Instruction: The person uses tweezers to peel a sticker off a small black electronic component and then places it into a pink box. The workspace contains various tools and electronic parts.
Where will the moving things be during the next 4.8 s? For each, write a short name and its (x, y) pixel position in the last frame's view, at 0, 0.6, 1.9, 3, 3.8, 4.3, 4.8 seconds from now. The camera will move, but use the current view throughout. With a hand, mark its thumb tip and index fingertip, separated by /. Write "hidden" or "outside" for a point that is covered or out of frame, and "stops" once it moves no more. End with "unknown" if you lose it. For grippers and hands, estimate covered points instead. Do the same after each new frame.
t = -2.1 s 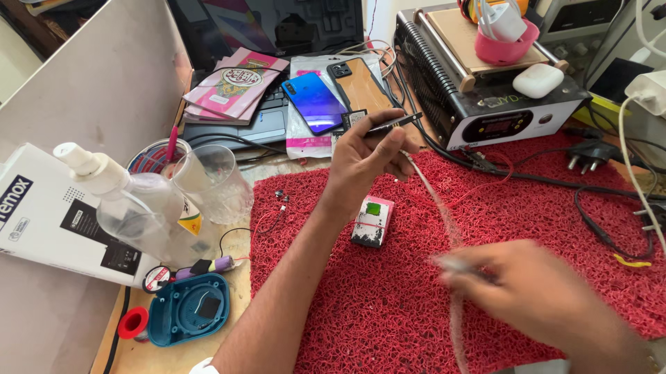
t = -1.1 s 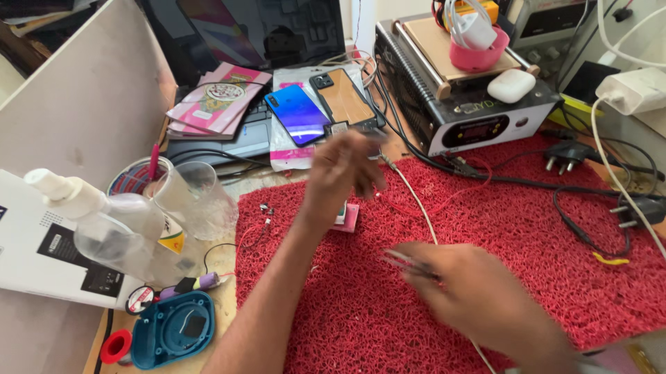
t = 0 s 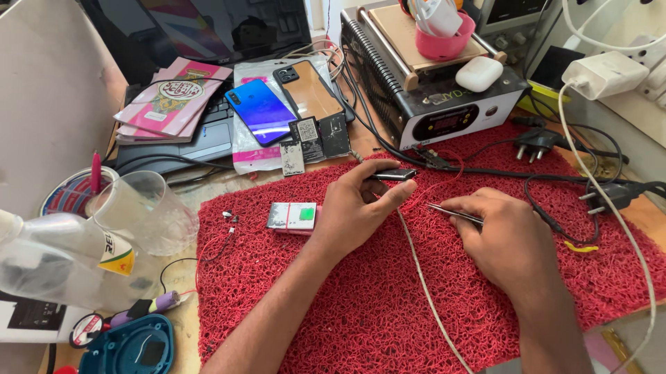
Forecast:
perforated metal tweezers: (468, 217) (465, 219) (467, 219) (464, 220) stops
left hand: (411, 189)/(397, 171) (410, 188)/(399, 187) stops
right hand: (450, 218)/(443, 204) (449, 221)/(444, 211) (453, 220)/(450, 204) (450, 222)/(448, 207) (446, 225)/(448, 217) (446, 221)/(449, 209) (447, 220)/(446, 206)

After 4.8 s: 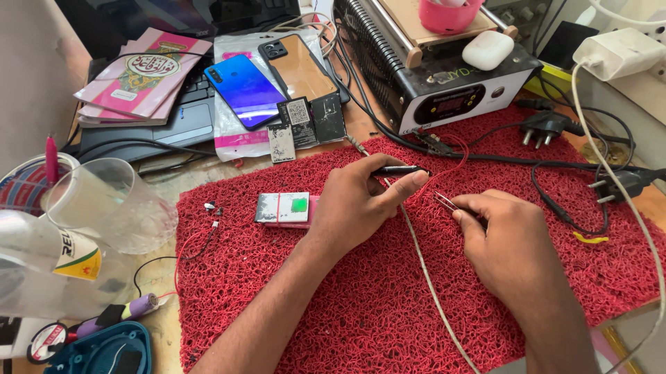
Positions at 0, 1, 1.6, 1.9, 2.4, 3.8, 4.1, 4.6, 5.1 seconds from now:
small black phone battery: (398, 170) (397, 171) (396, 172) (399, 171) (397, 173) (378, 159) (391, 163) (414, 187) (401, 171)
left hand: (421, 182)/(403, 182) (423, 181)/(404, 181) (423, 181)/(405, 181) (422, 182)/(403, 183) (422, 183)/(403, 184) (401, 155)/(407, 164) (415, 166)/(415, 168) (414, 209)/(422, 170) (416, 186)/(412, 170)
right hand: (456, 212)/(454, 197) (460, 210)/(455, 199) (461, 209)/(459, 199) (463, 209)/(459, 198) (463, 209)/(459, 198) (440, 217)/(439, 199) (444, 216)/(443, 197) (446, 218)/(445, 200) (464, 203)/(464, 194)

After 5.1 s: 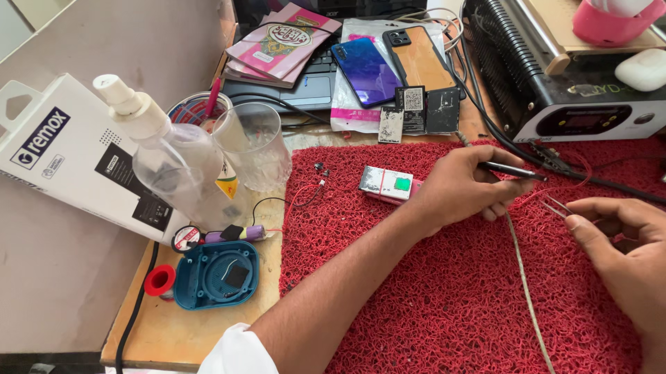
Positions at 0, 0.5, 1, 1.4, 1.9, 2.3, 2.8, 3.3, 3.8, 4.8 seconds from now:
small black phone battery: (510, 170) (529, 172) (555, 200) (555, 211) (538, 213) (541, 218) (547, 222) stops
perforated metal tweezers: (579, 219) (625, 202) (619, 223) (619, 229) (598, 216) (624, 227) (612, 220) outside outside outside
left hand: (526, 187)/(521, 172) (546, 183)/(541, 182) (565, 216)/(560, 206) (565, 231)/(560, 194) (547, 227)/(553, 209) (542, 238)/(556, 222) (548, 242)/(566, 226) (547, 245)/(562, 227) (548, 245)/(564, 227) (551, 246)/(568, 226)
right hand: (572, 218)/(573, 208) (596, 205)/(610, 194) (579, 219)/(579, 204) (572, 217)/(575, 207) (576, 217)/(574, 195) (595, 219)/(587, 201) (599, 228)/(605, 195) outside (623, 212)/(616, 196) (608, 214)/(621, 192)

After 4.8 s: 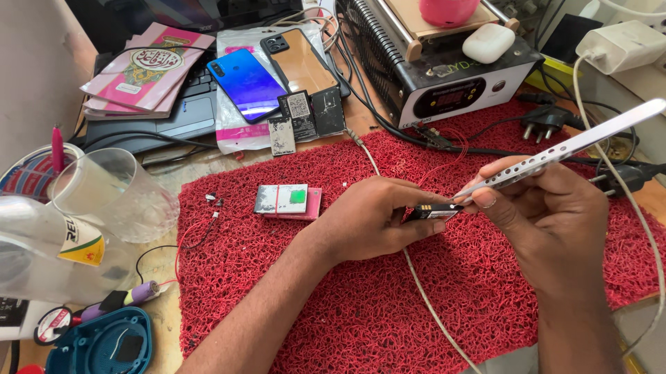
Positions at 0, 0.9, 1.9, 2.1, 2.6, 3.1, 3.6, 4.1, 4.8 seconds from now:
perforated metal tweezers: (557, 152) (551, 149) (544, 148) (546, 150) (553, 173) (557, 183) (557, 190) (556, 196) (543, 225)
left hand: (441, 233)/(454, 209) (437, 233)/(448, 210) (440, 234)/(451, 213) (438, 234)/(448, 213) (436, 229)/(445, 212) (434, 228)/(439, 215) (434, 225)/(438, 211) (434, 226)/(441, 208) (433, 222)/(440, 204)
right hand: (479, 192)/(486, 169) (476, 189)/(484, 171) (476, 188)/(486, 171) (478, 190)/(489, 172) (473, 196)/(482, 177) (468, 198)/(481, 183) (470, 198)/(480, 186) (469, 198)/(479, 187) (467, 215)/(474, 191)

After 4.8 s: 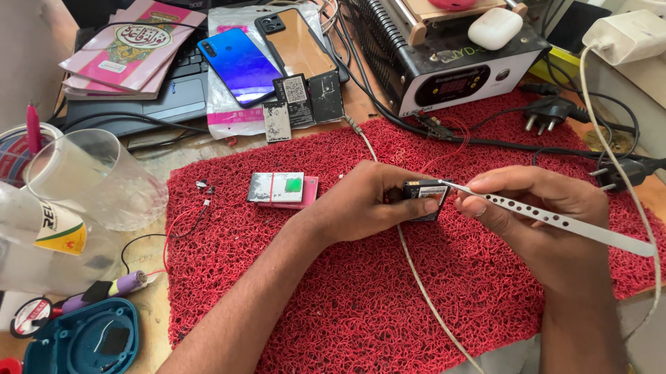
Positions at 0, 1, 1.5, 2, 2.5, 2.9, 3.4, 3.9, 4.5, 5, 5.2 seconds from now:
perforated metal tweezers: (546, 216) (548, 203) (560, 203) (554, 207) (550, 211) (544, 197) (555, 197) (547, 207) (545, 207) (548, 200) (542, 197)
right hand: (469, 205)/(477, 181) (488, 193)/(485, 183) (503, 189)/(495, 187) (490, 193)/(485, 186) (483, 197)/(485, 179) (497, 190)/(492, 181) (498, 188)/(497, 184) (479, 191)/(485, 181) (475, 189)/(483, 174) (488, 183)/(496, 176) (488, 187)/(498, 179)

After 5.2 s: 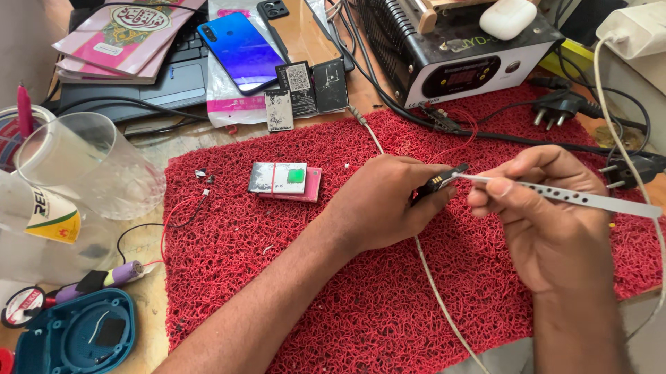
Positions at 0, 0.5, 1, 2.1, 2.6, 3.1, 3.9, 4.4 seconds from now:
perforated metal tweezers: (558, 193) (567, 190) (562, 193) (563, 197) (565, 198) (564, 197) (546, 186) (539, 185)
left hand: (447, 198)/(449, 187) (449, 198)/(447, 185) (451, 197)/(441, 187) (450, 197)/(442, 181) (458, 189)/(455, 157) (455, 186)/(453, 169) (465, 179)/(454, 148) (456, 181)/(454, 159)
right hand: (501, 182)/(512, 174) (514, 174)/(521, 172) (499, 177)/(511, 172) (496, 177)/(509, 169) (495, 179)/(509, 171) (497, 175)/(507, 165) (510, 169)/(509, 175) (513, 163)/(507, 176)

